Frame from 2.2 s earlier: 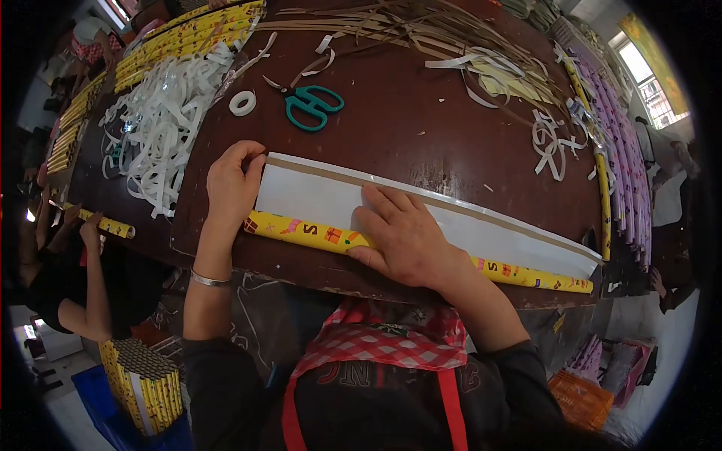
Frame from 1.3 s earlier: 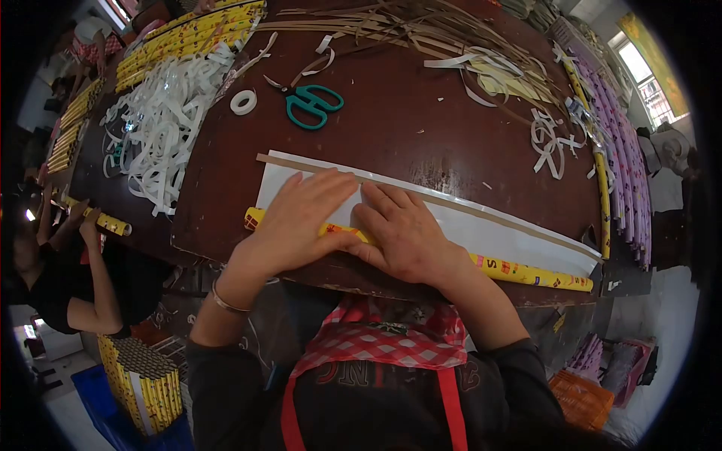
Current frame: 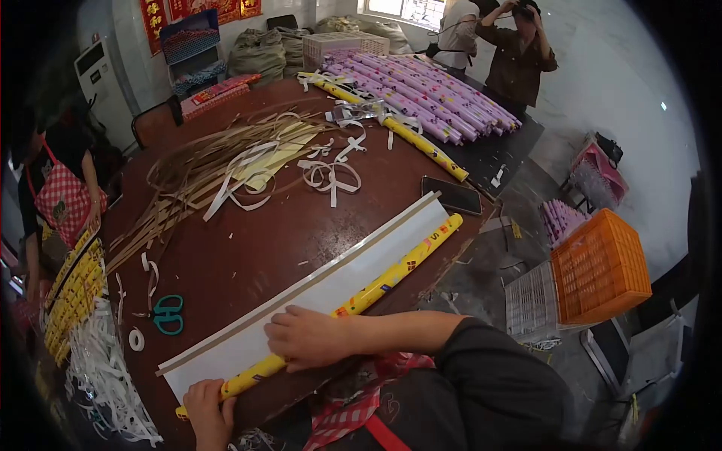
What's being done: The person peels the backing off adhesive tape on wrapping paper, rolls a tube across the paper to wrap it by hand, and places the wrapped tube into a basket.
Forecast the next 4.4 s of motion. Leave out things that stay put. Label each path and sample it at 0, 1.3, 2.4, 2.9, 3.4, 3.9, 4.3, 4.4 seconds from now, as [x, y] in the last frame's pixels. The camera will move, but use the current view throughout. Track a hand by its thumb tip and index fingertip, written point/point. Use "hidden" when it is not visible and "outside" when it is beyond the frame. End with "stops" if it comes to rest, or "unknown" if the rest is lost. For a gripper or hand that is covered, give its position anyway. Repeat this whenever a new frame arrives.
yellow patterned paper-wrapped tube: [342, 315] [313, 335] [276, 361] [270, 364] stops
left hand: [237, 404]/[224, 384] [269, 383]/[253, 363] [267, 384]/[247, 370] [266, 386]/[246, 372] [264, 388]/[242, 374] [261, 388]/[241, 377] stops
right hand: [293, 367]/[280, 347] [335, 339]/[325, 322] [333, 331]/[320, 313] stops

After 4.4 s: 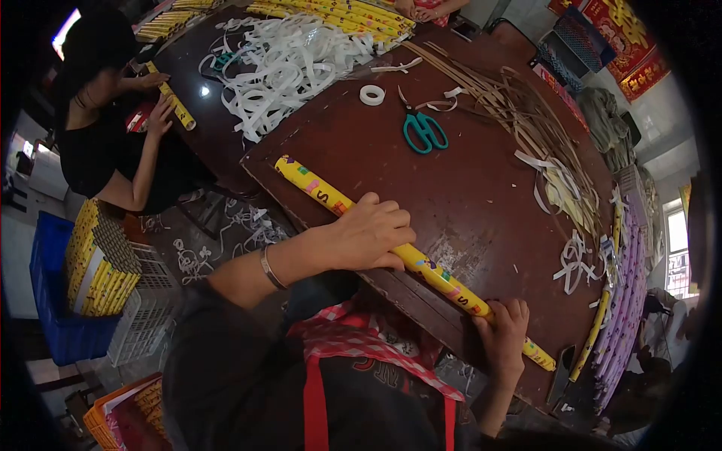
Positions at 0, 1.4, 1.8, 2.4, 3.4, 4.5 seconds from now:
yellow patterned paper-wrapped tube: [421, 263] [434, 254] [444, 263] [466, 281] [489, 309] [466, 299]
left hand: [399, 270]/[404, 244] [327, 189]/[343, 160] [292, 174]/[296, 130] [437, 290]/[469, 269] [446, 285]/[468, 279] [445, 328]/[482, 299]
right hand: [474, 320]/[491, 306] [479, 304]/[493, 285] [479, 304]/[494, 287] [475, 306]/[492, 289] [525, 353]/[547, 343] [497, 343]/[515, 327]

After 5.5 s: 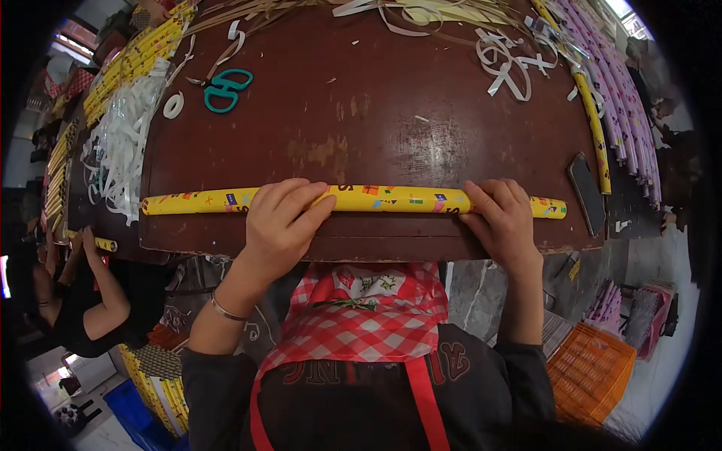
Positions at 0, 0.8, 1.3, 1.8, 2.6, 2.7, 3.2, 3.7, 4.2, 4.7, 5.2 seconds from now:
yellow patterned paper-wrapped tube: [368, 198] [375, 199] [354, 197] [326, 189] [312, 191] [311, 190] [401, 184] [356, 153] [256, 213] [188, 295] [177, 338]
left hand: [319, 214]/[324, 203] [329, 215]/[324, 199] [388, 229]/[385, 185] [426, 219]/[410, 164] [222, 200]/[202, 166] [193, 198]/[174, 170] [208, 200]/[200, 157] [299, 224]/[276, 189] [254, 260]/[228, 238] [205, 321]/[188, 301] [178, 307]/[162, 296]
right hand: [467, 216]/[469, 185] [466, 216]/[468, 185] [467, 213]/[466, 182] [466, 211]/[466, 181] [467, 209]/[468, 179] [468, 209]/[468, 178] [438, 203]/[439, 168] [370, 174]/[353, 149] [269, 215]/[252, 204] [213, 225]/[196, 220] [171, 277]/[149, 269]

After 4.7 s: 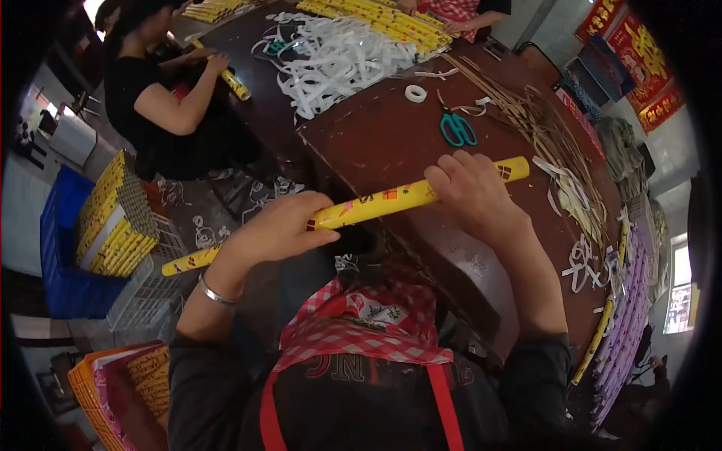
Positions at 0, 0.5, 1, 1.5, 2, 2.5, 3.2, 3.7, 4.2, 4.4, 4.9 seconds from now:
yellow patterned paper-wrapped tube: [352, 211] [239, 230] [197, 289] [179, 295] [182, 352] [187, 403] outside outside [250, 447] [246, 449] [244, 448]
left hand: [335, 238]/[332, 212] [325, 207]/[319, 185] [274, 240]/[264, 225] [237, 258]/[229, 248] [225, 299]/[235, 291] [205, 368]/[208, 367] [259, 440]/[260, 437] [267, 442]/[271, 442] [260, 441]/[266, 446] [262, 443]/[272, 447] [264, 437]/[268, 441]
right hand: [434, 201]/[439, 189] [359, 187]/[359, 164] [303, 216]/[293, 196] [277, 241]/[264, 224] [249, 287]/[237, 279] [236, 306]/[205, 300] [274, 287]/[251, 273] [275, 297]/[252, 283] [279, 298]/[256, 285] [284, 295]/[263, 281] [290, 289]/[267, 276]

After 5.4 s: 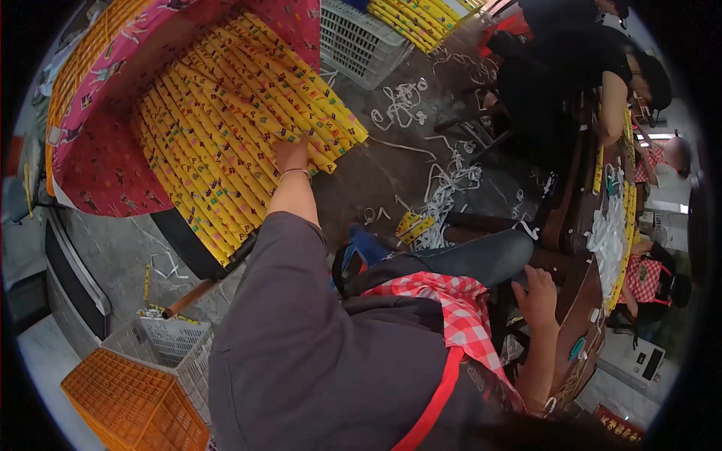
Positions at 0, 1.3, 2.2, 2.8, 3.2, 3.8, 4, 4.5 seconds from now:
pink patterned liner paper: [107, 96] [107, 96] [107, 96] [107, 96] [107, 96] [107, 96] [107, 96] [117, 78]
left hand: [305, 133]/[285, 145] [209, 235]/[197, 239] [193, 226]/[199, 231] [188, 245]/[188, 264] [194, 252]/[198, 270] [199, 255]/[208, 270] [183, 229]/[175, 240] [56, 173]/[77, 128]

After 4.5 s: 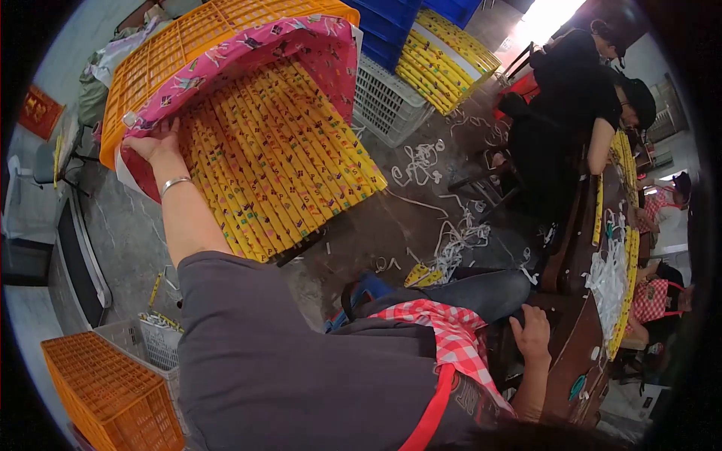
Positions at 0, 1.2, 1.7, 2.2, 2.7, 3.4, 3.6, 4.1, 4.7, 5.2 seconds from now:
pink patterned liner paper: [194, 86] [228, 58] [237, 58] [238, 59] [272, 37] [232, 61] [212, 82] [202, 84] [195, 83] [205, 78]
left hand: [116, 144]/[140, 115] [158, 92]/[169, 93] [206, 67]/[199, 55] [222, 77]/[215, 64] [270, 39]/[263, 29] [284, 22]/[279, 14] [245, 48]/[242, 39] [125, 154]/[118, 145] [141, 163]/[134, 165] [118, 147]/[121, 137]

